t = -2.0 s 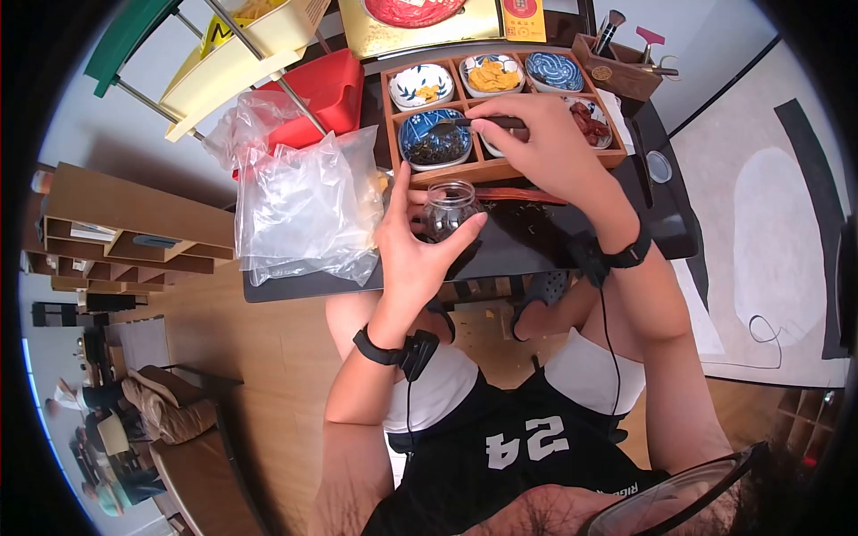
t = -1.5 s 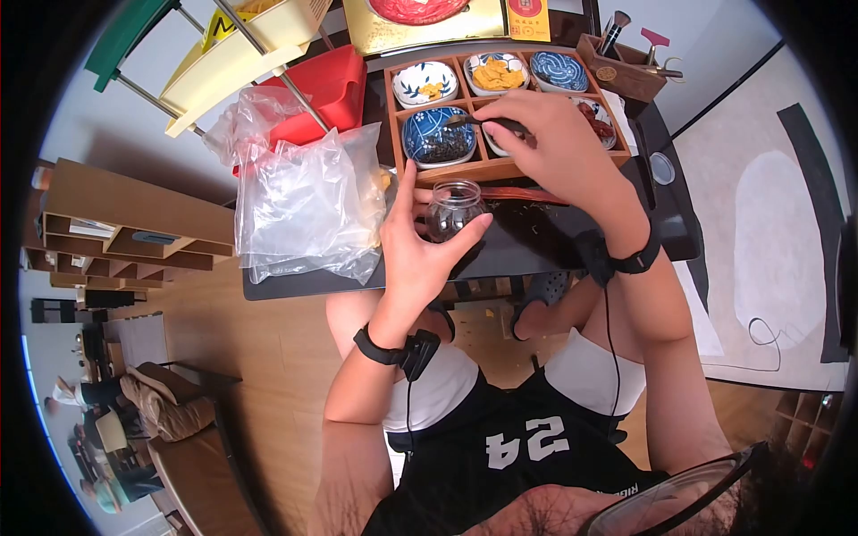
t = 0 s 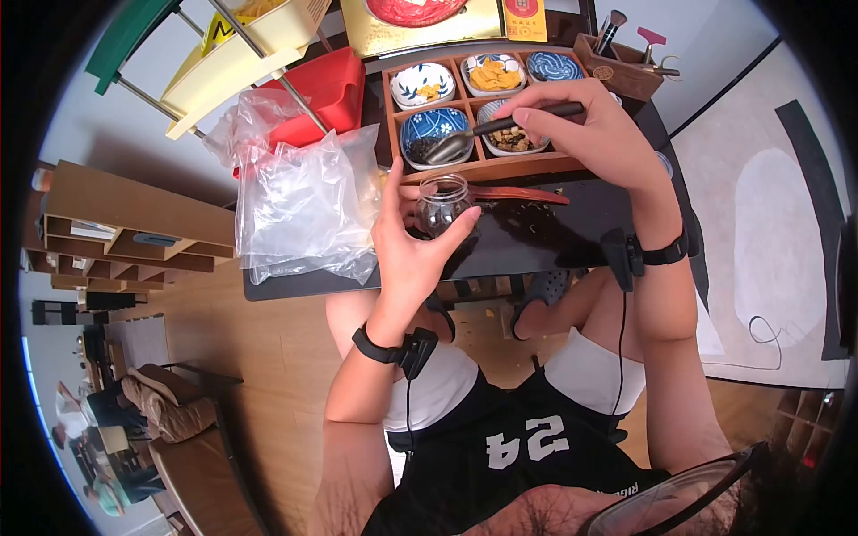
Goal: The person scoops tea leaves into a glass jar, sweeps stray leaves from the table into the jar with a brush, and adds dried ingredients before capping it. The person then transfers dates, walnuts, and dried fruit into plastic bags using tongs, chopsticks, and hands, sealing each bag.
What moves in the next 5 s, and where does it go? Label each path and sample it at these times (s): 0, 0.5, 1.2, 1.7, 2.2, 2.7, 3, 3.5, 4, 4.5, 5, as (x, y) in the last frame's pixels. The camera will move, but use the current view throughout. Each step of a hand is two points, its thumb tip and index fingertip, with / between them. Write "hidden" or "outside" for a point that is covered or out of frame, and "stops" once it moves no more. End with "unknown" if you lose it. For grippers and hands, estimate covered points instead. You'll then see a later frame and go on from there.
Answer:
small glass jar: (444, 205) (461, 229) stops
brass tea scoop with black handle: (499, 125) (510, 106) (546, 110) (538, 109) (548, 101) (539, 104) (535, 105) (532, 107) (525, 164) (493, 200) (496, 205)
blue bowl with white flower pattern: (436, 137) (436, 137) (432, 137) (428, 137) (401, 110) (389, 105) (393, 96) (415, 133) (432, 184) stops
left hand: (471, 215)/(402, 162) (486, 250)/(448, 210) (408, 136)/(393, 128) (408, 126)/(397, 125) (365, 94)/(353, 106) (345, 66)/(334, 90) (357, 64)/(353, 87) (378, 109)/(386, 116) (378, 168)/(408, 153) (378, 176)/(400, 153) (393, 190)/(394, 158)
right hand: (520, 120)/(502, 115) (527, 105)/(512, 101) (562, 109)/(549, 100) (555, 114)/(546, 105) (567, 108)/(554, 99) (563, 111)/(548, 98) (561, 114)/(545, 102) (561, 114)/(545, 103) (549, 167)/(540, 151) (511, 211)/(494, 188) (514, 223)/(498, 201)

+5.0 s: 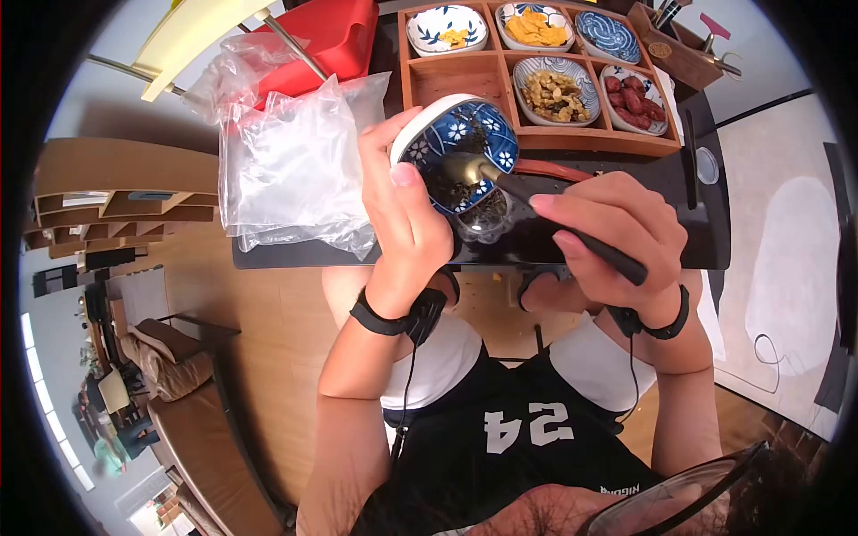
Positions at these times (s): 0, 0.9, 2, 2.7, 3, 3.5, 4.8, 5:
brass tea scoop with black handle: (535, 200) (554, 228) (555, 214) (545, 234) (532, 230) (547, 227) (545, 222) (538, 237)
left hand: (399, 165)/(405, 117) (419, 192)/(401, 117) (421, 202)/(402, 124) (425, 203)/(403, 123) (428, 196)/(398, 119) (420, 206)/(398, 124) (423, 210)/(403, 130) (421, 213)/(403, 130)
right hand: (553, 224)/(541, 199) (579, 255)/(560, 230) (586, 231)/(577, 212) (567, 253)/(550, 234) (559, 252)/(540, 234) (569, 250)/(554, 227) (568, 250)/(551, 229) (563, 257)/(545, 238)

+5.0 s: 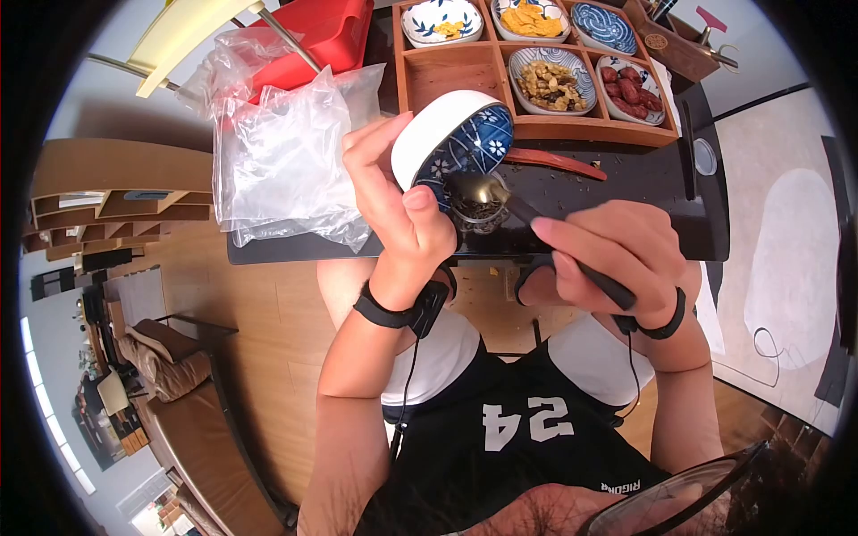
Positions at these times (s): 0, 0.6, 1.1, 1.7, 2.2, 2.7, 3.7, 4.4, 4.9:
small glass jar: (479, 213) (479, 213) (479, 213) (479, 213) (479, 213) (479, 213) (479, 213) (475, 201) (458, 204)
brass tea scoop with black handle: (536, 222) (528, 225) (552, 230) (554, 223) (540, 232) (563, 243) (645, 189) (663, 235) (604, 166)
blue bowl with white flower pattern: (453, 147) (454, 147) (449, 148) (452, 148) (443, 140) (421, 85) (458, 83) stops
reddish wooden tongs: (555, 162) (555, 162) (555, 162) (555, 162) (555, 162) (555, 162) (555, 162) (555, 162) (533, 161)
left hand: (416, 198)/(398, 118) (417, 193)/(399, 118) (418, 190)/(387, 115) (380, 143)/(402, 116) (385, 135)/(390, 108) (355, 72)/(392, 83) (430, 62)/(414, 62) (508, 219)/(452, 164) (491, 218)/(455, 168)
right hand: (562, 244)/(544, 223) (557, 249)/(538, 232) (575, 250)/(560, 234) (570, 243)/(561, 219) (559, 256)/(545, 231) (574, 259)/(572, 246) (648, 183)/(656, 177) (653, 213)/(672, 218) (569, 175)/(570, 157)

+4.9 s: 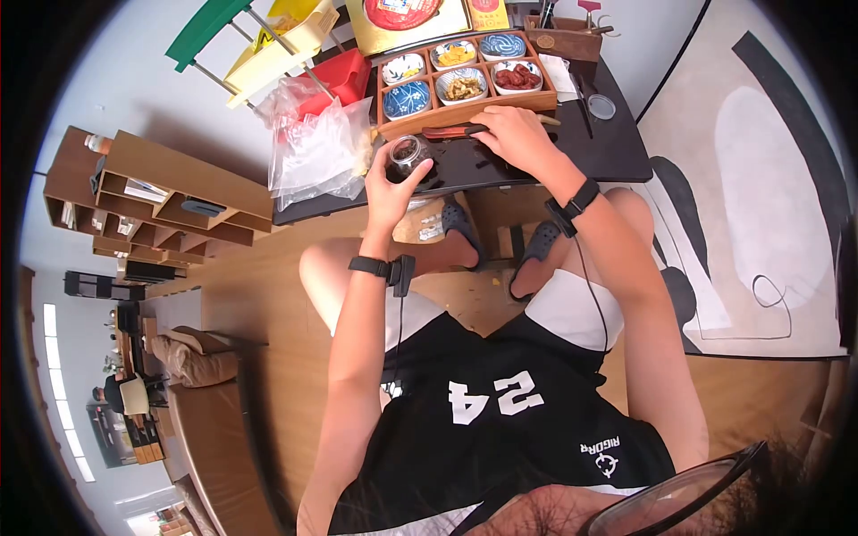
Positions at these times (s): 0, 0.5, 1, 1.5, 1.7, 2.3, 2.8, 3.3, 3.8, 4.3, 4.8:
small glass jar: (408, 158) (400, 155) (400, 155) (402, 160) (406, 164) (437, 226) (491, 251) (477, 241) (465, 250) stops
brass tea scoop with black handle: (503, 125) (513, 131) (642, 110) (640, 96) (663, 123) (667, 246) (623, 148) (606, 112) (602, 126) (603, 123) (629, 100)
reddish wooden tongs: (453, 131) (464, 128) (622, 95) (612, 94) stops
left hand: (428, 165)/(406, 142) (416, 158)/(398, 137) (417, 161)/(400, 140) (419, 164)/(403, 142) (421, 168)/(407, 147) (438, 234)/(447, 205) (495, 256)/(497, 242) (481, 245)/(483, 232) (466, 253)/(473, 239) stops
right hand: (479, 135)/(479, 125) (493, 134)/(489, 122) (632, 112)/(641, 117) (622, 95)/(636, 102) (644, 112)/(661, 127) (660, 227)/(662, 246) (602, 139)/(619, 146) (590, 105)/(602, 108) (582, 96)/(579, 113) (580, 115)/(599, 118) (621, 104)/(622, 97)

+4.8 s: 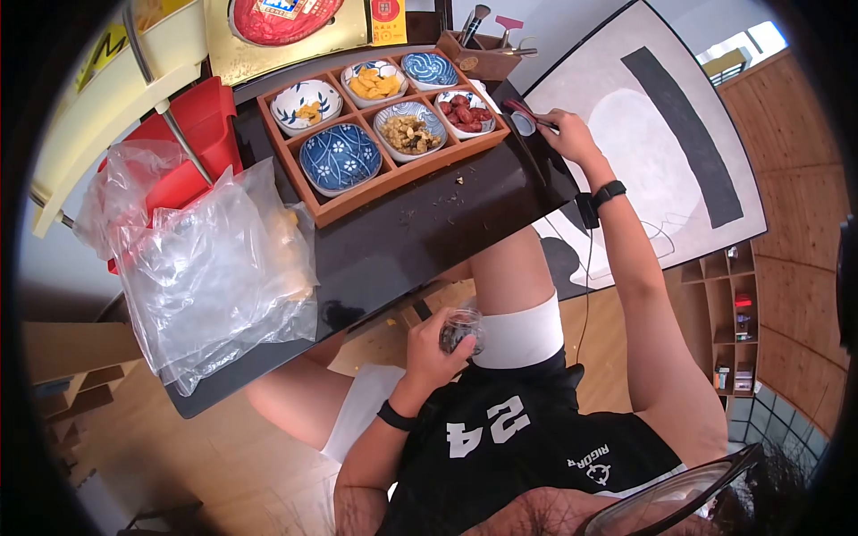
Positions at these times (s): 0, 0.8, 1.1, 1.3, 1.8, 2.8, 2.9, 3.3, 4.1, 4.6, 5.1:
small glass jar: (461, 334) (458, 328) (456, 327) (450, 326) (428, 326) (401, 335) (399, 333) (410, 325) (382, 283) (375, 261) (375, 261)
brass tea scoop with black handle: (547, 123) (556, 123) (553, 125) (558, 125) (539, 172) (498, 177) (498, 180) (469, 185) (458, 187) stops
left hand: (477, 338)/(464, 318) (468, 329)/(460, 313) (466, 328)/(458, 312) (460, 326)/(451, 311) (429, 326)/(429, 312) (394, 332)/(404, 316) (390, 332)/(402, 317) (408, 324)/(414, 309) (406, 289)/(359, 267) (434, 289)/(354, 278) (472, 418)/(458, 424)
right hand: (540, 128)/(537, 119) (540, 123)/(545, 121) (538, 125)/(543, 123) (543, 123)/(546, 115) (546, 162)/(545, 140) (531, 163)/(528, 155) (529, 165)/(526, 153) (506, 177)/(507, 168) (493, 187)/(498, 175) stops

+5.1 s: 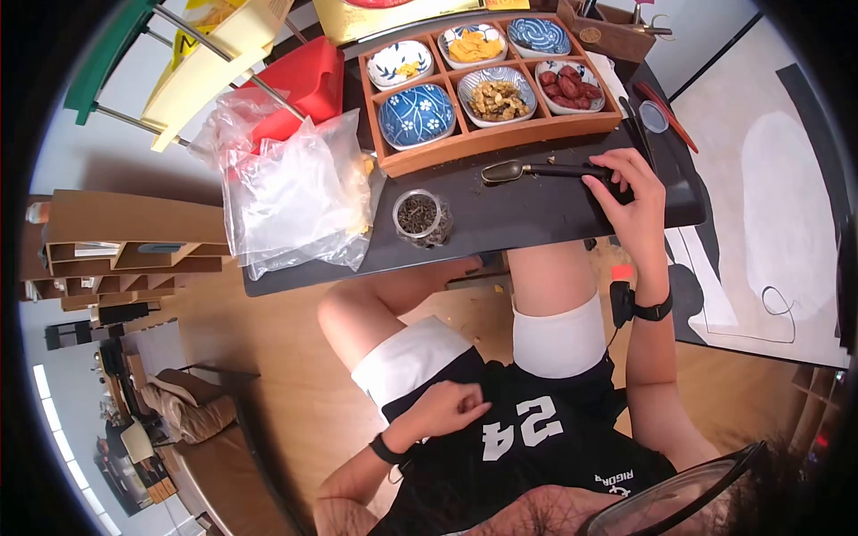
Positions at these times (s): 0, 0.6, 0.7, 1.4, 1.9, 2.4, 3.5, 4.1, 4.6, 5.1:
left hand: (487, 409)/(473, 408) (421, 512)/(406, 518) (416, 508)/(398, 512) (412, 467)/(404, 472) (393, 524)/(395, 525) (333, 469)/(337, 476) (339, 483)/(325, 481) (423, 373)/(415, 367) (489, 95)/(440, 113) outside/(384, 19)

